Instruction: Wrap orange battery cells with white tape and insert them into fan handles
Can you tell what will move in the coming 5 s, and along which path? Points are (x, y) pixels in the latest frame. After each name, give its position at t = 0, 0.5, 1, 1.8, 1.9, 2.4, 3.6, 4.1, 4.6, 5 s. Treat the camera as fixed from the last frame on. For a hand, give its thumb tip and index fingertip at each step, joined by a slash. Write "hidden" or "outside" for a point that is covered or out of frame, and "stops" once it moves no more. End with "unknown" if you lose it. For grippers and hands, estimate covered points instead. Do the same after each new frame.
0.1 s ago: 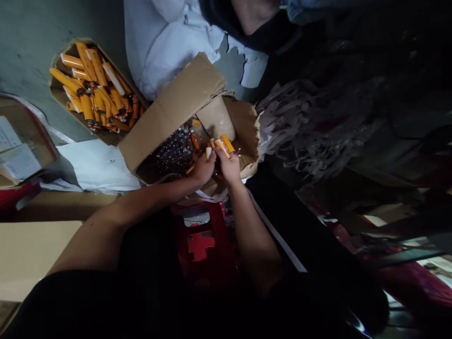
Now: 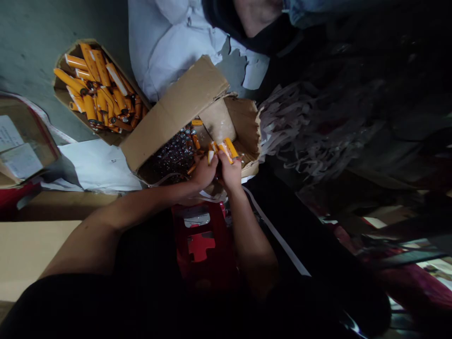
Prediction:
handful of orange batteries: (222, 152) (187, 161) (94, 98) hidden hidden hidden hidden hidden hidden hidden
handful of orange batteries: hidden hidden hidden (209, 151) (208, 151) (208, 147) (208, 145) (217, 146) (120, 113) hidden
left hand: (218, 152)/(218, 156) (164, 168)/(175, 147) (121, 118)/(97, 97) (206, 161)/(208, 147) (205, 157)/(206, 148) (206, 152)/(206, 145) unknown
right hand: (220, 150)/(215, 150) (174, 170)/(178, 151) (105, 130)/(99, 107) (206, 160)/(214, 145) (206, 160)/(213, 146) (211, 151)/(212, 147) (209, 154)/(207, 145) (215, 153)/(211, 152) (132, 134)/(125, 111) (146, 140)/(140, 123)

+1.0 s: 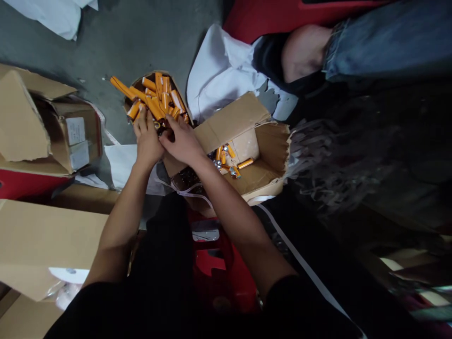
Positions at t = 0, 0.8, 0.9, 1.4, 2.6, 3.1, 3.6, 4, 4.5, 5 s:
handful of orange batteries: hidden (233, 168) (232, 167) (232, 164) (233, 162) (243, 164) (177, 125) hidden hidden hidden
orange battery cell: hidden (100, 84) (100, 84) (100, 84) (100, 84) (100, 84) (100, 84) (100, 84) (111, 72) hidden
left hand: (172, 129)/(154, 109) (230, 176)/(232, 164) (229, 173)/(231, 165) (231, 168)/(229, 161) unknown
right hand: (158, 137)/(156, 118) (230, 175)/(237, 163) (230, 176)/(237, 163) (236, 168)/(236, 164) (234, 170)/(231, 162) (240, 170)/(236, 169) (182, 143)/(179, 124) (190, 150)/(186, 135) (223, 152)/(221, 146) (214, 151)/(217, 147)

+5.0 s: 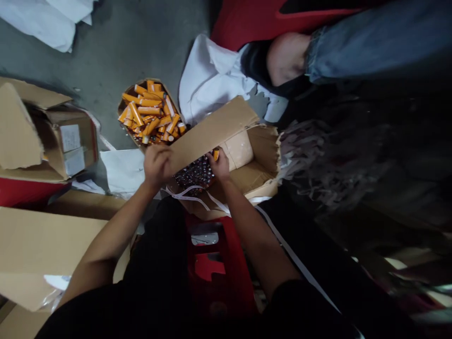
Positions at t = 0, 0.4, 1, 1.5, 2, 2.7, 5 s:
handful of orange batteries: (216, 155) (225, 151) (230, 149) (227, 158) (242, 175) (158, 133) hidden
left hand: (172, 161)/(181, 158) (217, 165)/(219, 145) (217, 161)/(224, 143) (221, 164)/(225, 150) (234, 180)/(238, 169) (166, 143)/(152, 129) unknown
right hand: (208, 154)/(211, 150) (215, 152)/(218, 147) (221, 149)/(222, 143) (224, 151)/(222, 149) (243, 167)/(238, 168) (149, 137)/(157, 116) unknown

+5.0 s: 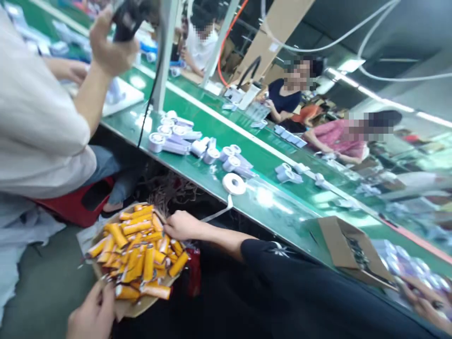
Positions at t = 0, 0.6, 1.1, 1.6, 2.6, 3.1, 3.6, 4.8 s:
small cardboard tray of orange batteries: (138, 256) (307, 211) stops
orange battery cell: hidden hidden (309, 168) (272, 167) hidden hidden hidden hidden
pair of orange battery cells: hidden hidden (294, 192) (294, 192) (301, 201) hidden hidden hidden
lavender fan housing: hidden (326, 168) (326, 168) (326, 168) (326, 168) (326, 168) hidden (336, 176)
left hand: (122, 285)/(126, 289) (285, 197)/(278, 202) (302, 162)/(285, 166) (281, 164)/(271, 164) (297, 201)/(298, 200) (332, 220)/(323, 209) (323, 219)/(322, 207) (343, 229)/(347, 227)
right hand: (163, 228)/(171, 235) (317, 216)/(318, 227) (367, 186)/(359, 191) (322, 181)/(322, 181) unknown

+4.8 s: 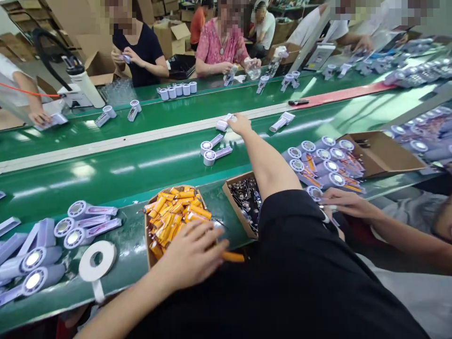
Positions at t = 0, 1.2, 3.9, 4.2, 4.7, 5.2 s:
lavender fan housing: (225, 122) outside hidden hidden hidden hidden
lavender fan housing: (216, 154) (179, 131) hidden hidden hidden hidden
left hand: (215, 251)/(221, 239) outside unknown
right hand: (225, 122)/(230, 115) (162, 151)/(156, 138) unknown

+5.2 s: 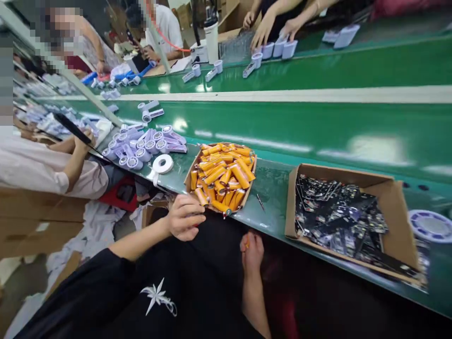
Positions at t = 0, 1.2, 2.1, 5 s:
orange battery cell: hidden (177, 222) (184, 220) (259, 266)
roll of white tape: (162, 164) (162, 164) (166, 210) (178, 179)
lavender fan housing: hidden (133, 117) (133, 117) (162, 100)
left hand: (202, 231)/(206, 219) (169, 212)/(174, 217) (157, 216)/(166, 219) (174, 106)/(173, 103)

